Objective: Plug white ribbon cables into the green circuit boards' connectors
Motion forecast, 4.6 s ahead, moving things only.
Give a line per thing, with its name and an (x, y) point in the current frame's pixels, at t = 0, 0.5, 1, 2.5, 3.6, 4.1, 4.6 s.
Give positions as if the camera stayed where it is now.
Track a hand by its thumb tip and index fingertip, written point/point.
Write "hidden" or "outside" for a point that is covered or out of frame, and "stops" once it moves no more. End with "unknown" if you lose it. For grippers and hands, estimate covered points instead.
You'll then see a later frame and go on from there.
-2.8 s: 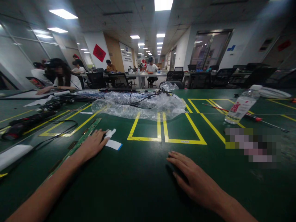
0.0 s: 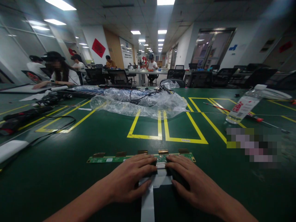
long green circuit board: (142, 158) (143, 158) (143, 158) (117, 160) (73, 147) (73, 147) (75, 149)
white ribbon cable: (149, 187) (148, 187) (148, 187) (143, 174) (110, 139) (151, 186) (150, 185)
left hand: (149, 183)/(162, 171) (148, 183)/(159, 174) (147, 182)/(160, 174) (142, 161)/(148, 148) (110, 135)/(108, 129) (151, 173)/(159, 156) (106, 134)/(99, 132)
right hand: (175, 184)/(164, 163) (177, 183)/(166, 173) (177, 182)/(167, 171) (176, 177)/(166, 157) (178, 176)/(168, 157) (174, 183)/(162, 163) (174, 185)/(163, 165)

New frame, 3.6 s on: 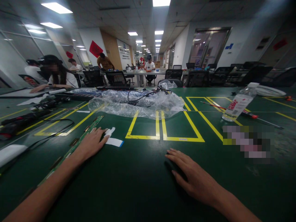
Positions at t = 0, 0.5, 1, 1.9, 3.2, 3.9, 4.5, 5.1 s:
long green circuit board: (72, 149) (72, 149) (74, 151) (141, 156) stops
white ribbon cable: (109, 140) (149, 184) (148, 183) (148, 187) (145, 185) stops
left hand: (109, 136)/(106, 131) (149, 171)/(156, 155) (105, 135)/(97, 134) (148, 184)/(158, 167) (145, 180)/(158, 165) (144, 179)/(156, 167) (144, 177)/(157, 165) (146, 176)/(157, 164)
right hand: (175, 173)/(165, 156) (171, 180)/(160, 162) (171, 183)/(161, 164) (170, 186)/(159, 165) (171, 180)/(161, 165) (171, 182)/(160, 164) (172, 180)/(162, 164) (172, 176)/(162, 162)

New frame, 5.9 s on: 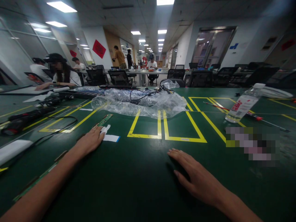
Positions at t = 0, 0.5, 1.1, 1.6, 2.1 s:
long green circuit board: (74, 151) (73, 146) (73, 146) (91, 146) (145, 156)
white ribbon cable: (106, 137) (107, 137) (148, 183) (148, 183) (146, 187)
left hand: (104, 132)/(101, 127) (106, 133)/(102, 129) (138, 153)/(141, 140) (121, 140)/(117, 132) (151, 188)/(164, 164)
right hand: (176, 173)/(168, 153) (176, 173)/(168, 154) (175, 177)/(164, 161) (174, 181)/(162, 167) (174, 183)/(160, 169)

